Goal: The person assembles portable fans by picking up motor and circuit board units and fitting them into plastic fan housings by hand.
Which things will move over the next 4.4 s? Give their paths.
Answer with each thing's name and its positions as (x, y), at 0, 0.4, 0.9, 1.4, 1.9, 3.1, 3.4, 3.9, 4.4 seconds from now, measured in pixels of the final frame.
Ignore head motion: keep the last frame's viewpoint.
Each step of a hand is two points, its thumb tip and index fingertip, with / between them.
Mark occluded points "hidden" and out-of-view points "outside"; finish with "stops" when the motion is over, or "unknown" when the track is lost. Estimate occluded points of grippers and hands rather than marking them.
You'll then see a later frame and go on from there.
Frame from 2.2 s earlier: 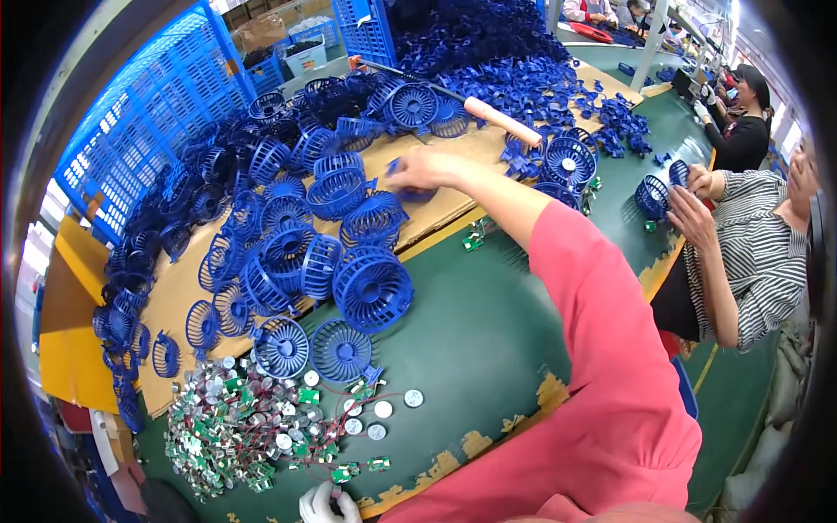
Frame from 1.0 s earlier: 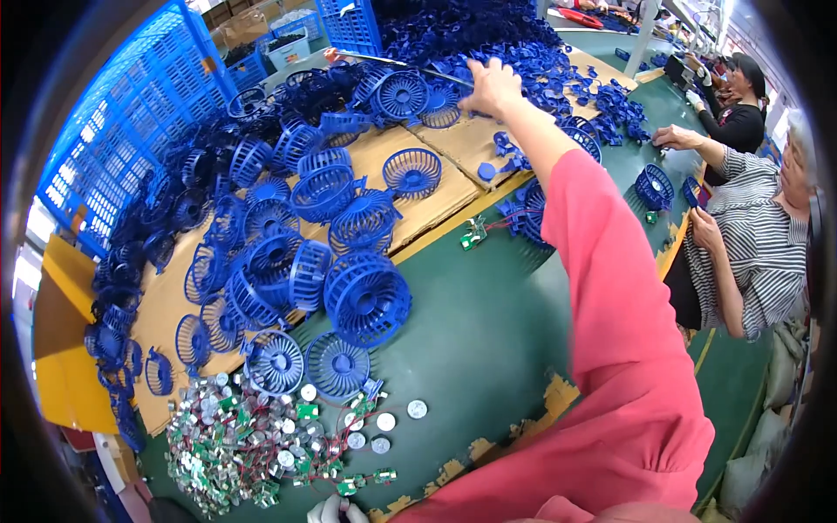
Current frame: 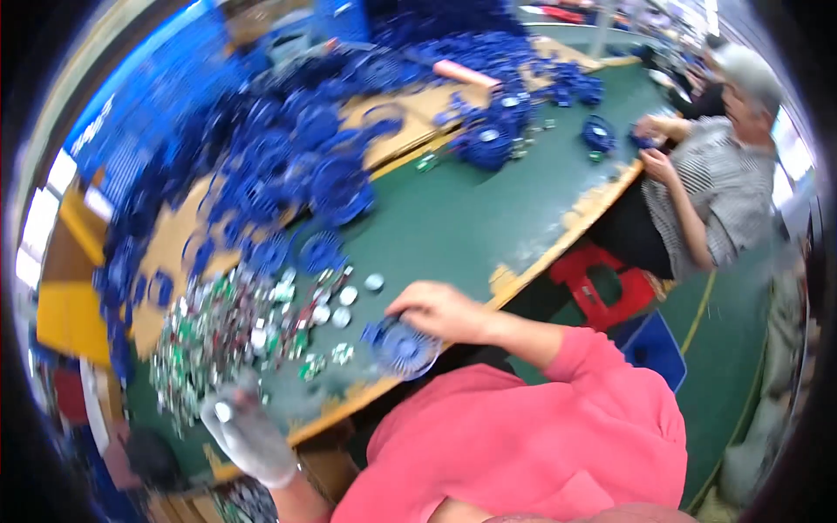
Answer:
blue plastic fan housing: (405, 346) (392, 359) (391, 360) (380, 365) (404, 340) (394, 345) stops
blue plastic fan housing: (341, 190) (341, 190) (341, 190) (341, 190) (341, 190) (341, 190) (346, 184) (337, 179) (381, 304)
silver motor with green circuit board: (222, 411) (329, 390) hidden hidden hidden (397, 345) stops
silver motor with green circuit board: hidden hidden hidden hidden hidden (164, 336) (169, 320) (182, 367) (273, 402)
left hand: (219, 409)/(227, 389) (334, 383)/(305, 350) (394, 394)/(358, 335) (374, 394)/(367, 370) (371, 377)/(360, 352) (182, 330)/(174, 310) (175, 326)/(169, 303) (187, 373)/(162, 346) (284, 403)/(256, 387)
right hand: (409, 317)/(394, 310) (369, 364)/(344, 342) (386, 366)/(389, 357) (390, 369)/(392, 365) (414, 358)/(405, 344) (387, 207)/(362, 188) (369, 176)/(358, 170) (366, 193)/(362, 183) (398, 351)/(391, 338)

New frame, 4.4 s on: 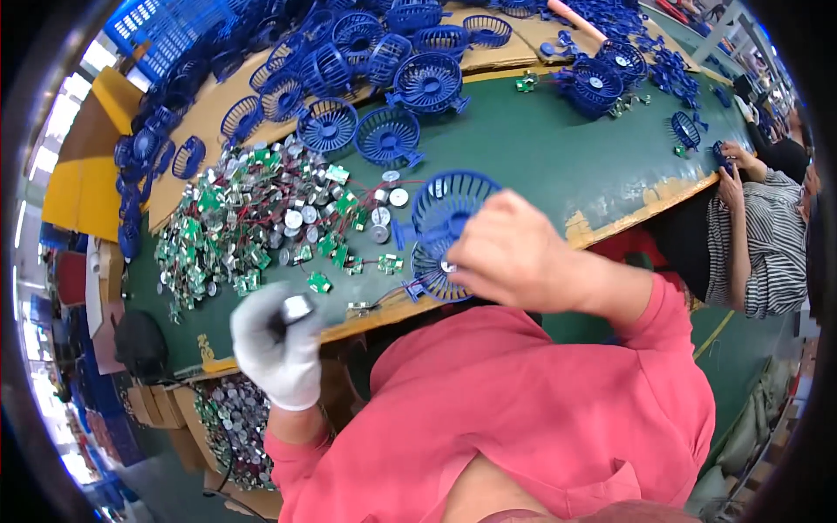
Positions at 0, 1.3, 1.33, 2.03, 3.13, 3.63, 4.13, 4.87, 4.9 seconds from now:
blue plastic fan housing: (456, 214) (446, 261) (446, 261) (445, 261) (446, 262) (446, 262) (446, 262) hidden hidden
blue plastic fan housing: (428, 81) (428, 81) (428, 81) (428, 81) (428, 81) (420, 87) (444, 198) (449, 257) (448, 254)
silver motor with green circuit board: (296, 309) hidden hidden (444, 264) (447, 263) (447, 263) (447, 263) hidden hidden
silver motor with green circuit board: hidden hidden hidden hidden hidden hidden (246, 131) (163, 235) (170, 242)
left hand: (307, 310)/(277, 286) (426, 303)/(422, 273) (425, 303)/(423, 273) (422, 302)/(422, 271) (410, 239)/(418, 211) (419, 207)/(425, 183) (227, 137)/(224, 118) (157, 251)/(141, 202) (166, 260)/(156, 210)
right hand: (456, 274)/(456, 257) (460, 282)/(449, 260) (460, 282)/(449, 259) (458, 280)/(437, 254) (458, 136)/(441, 116) (442, 96)/(439, 88) (502, 203)/(478, 192) (509, 255)/(481, 242) (508, 252)/(479, 237)

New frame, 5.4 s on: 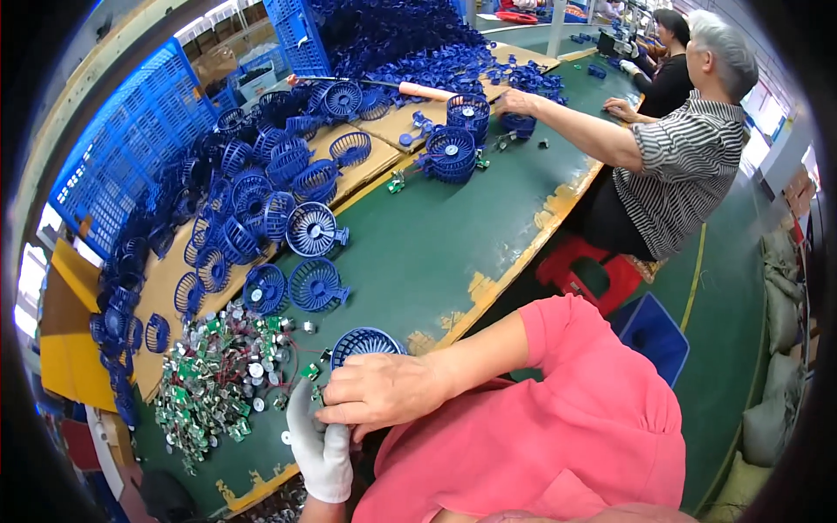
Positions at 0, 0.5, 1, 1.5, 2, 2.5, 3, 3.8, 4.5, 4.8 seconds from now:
blue plastic fan housing: (365, 360) (362, 366) (366, 369) (368, 375) (363, 365) (378, 350) (491, 158) stops
blue plastic fan housing: (311, 229) (311, 229) (311, 229) (311, 229) (311, 229) (311, 229) (311, 229) (312, 233) (388, 346) (374, 365)
silver motor with green circuit board: (332, 418) hidden hidden hidden (353, 368) (369, 354) (492, 162) stops
silver motor with green circuit board: (286, 437) (286, 437) (286, 437) (286, 437) (286, 437) (286, 437) (290, 433) (215, 382) (177, 367) (199, 401)
left hand: (341, 416)/(299, 383) (356, 412)/(341, 386) (352, 406)/(346, 383) (359, 411)/(354, 385) (364, 402)/(357, 377) (354, 410)/(340, 378) (301, 442)/(280, 429) (216, 389)/(202, 373) (194, 374)/(166, 352) (209, 412)/(178, 374)
right hand: (364, 441)/(320, 420) (361, 380)/(360, 374) (369, 373)/(366, 367) (375, 382)/(377, 374) (402, 404)/(369, 369) (412, 382)/(380, 354) (490, 189)/(489, 164) (345, 240)/(336, 235) (402, 387)/(385, 371) (390, 400)/(363, 374)

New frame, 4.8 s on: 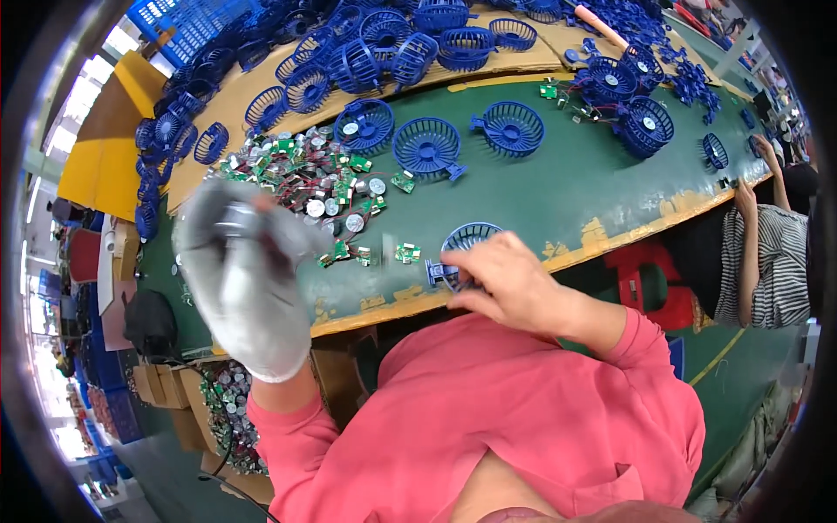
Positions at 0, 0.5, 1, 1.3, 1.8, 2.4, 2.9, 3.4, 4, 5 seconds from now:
blue plastic fan housing: (513, 128) (513, 128) (513, 128) (513, 128) (513, 128) (536, 150) (502, 207) (470, 262) (470, 262) (472, 236)
silver motor with green circuit board: (238, 220) (470, 267) (472, 267) (473, 266) (474, 266) (474, 266) (474, 266) hidden hidden hidden
silver motor with green circuit board: hidden (286, 295) (286, 295) (286, 295) (286, 298) (234, 242) (299, 273) (387, 295) hidden (470, 237)
left hand: (246, 238)/(224, 175) (456, 300)/(438, 246) (449, 300)/(449, 276) (450, 302)/(449, 277) (292, 320)/(287, 291) (237, 275)/(224, 243) (294, 268)/(295, 245) (391, 298)/(386, 270) (453, 307)/(444, 251) (356, 216)/(350, 205)
right hand: (457, 301)/(445, 260) (467, 287)/(457, 259) (482, 278)/(470, 258) (484, 286)/(477, 264) (525, 166)/(512, 132) (515, 184)/(520, 166) (527, 257)/(507, 240) (498, 308)/(477, 281) (478, 274)/(469, 251) (472, 251)/(463, 228)

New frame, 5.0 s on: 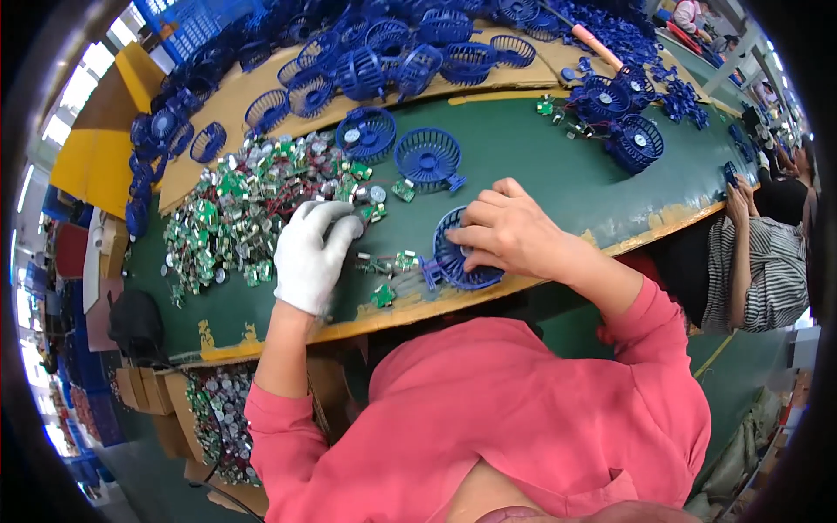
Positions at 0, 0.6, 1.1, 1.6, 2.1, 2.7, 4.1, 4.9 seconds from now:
blue plastic fan housing: (428, 157) (428, 149) (463, 190) (470, 243) (467, 247) (468, 245) (494, 202) (468, 230)
silver motor with green circuit board: (354, 226) (308, 188) (266, 237) (427, 277) (477, 249) (459, 240) (488, 211) hidden
left hand: (354, 227)/(348, 216) (329, 190)/(331, 187) (282, 240)/(283, 222) (355, 315)/(403, 313) (447, 292)/(429, 244) (440, 283)/(441, 261) (404, 243)/(408, 217) (253, 288)/(325, 262)
right hand: (467, 263)/(458, 241) (451, 169)/(453, 162) (450, 243)/(461, 231) (454, 317)/(435, 250) (476, 259)/(469, 233) (474, 265)/(477, 249) (505, 277)/(490, 239) (472, 268)/(455, 229)

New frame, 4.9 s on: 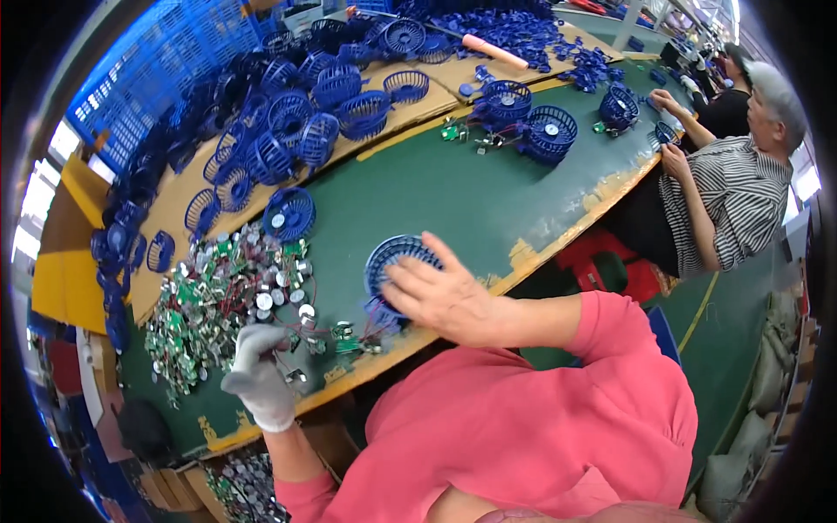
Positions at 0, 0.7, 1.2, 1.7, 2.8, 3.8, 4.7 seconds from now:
blue plastic fan housing: (404, 275) (565, 124) (561, 93) stops
blue plastic fan housing: hidden hidden hidden hidden hidden (425, 214) (410, 248)
silver motor with green circuit board: hidden (418, 296) (394, 285) (390, 294) (309, 280) (311, 284) (307, 273)
left hand: (225, 377)/(283, 338) (383, 300)/(391, 302) (390, 323)/(381, 285) (392, 305)/(386, 288) (309, 283)/(317, 262) (310, 284)/(315, 269) (310, 285)/(306, 271)
right hand: (421, 307)/(392, 278) (571, 158)/(557, 125) (562, 112)/(550, 88) (401, 139)/(394, 118) (288, 165)/(275, 139) (484, 388)/(474, 377) (424, 258)/(415, 245)

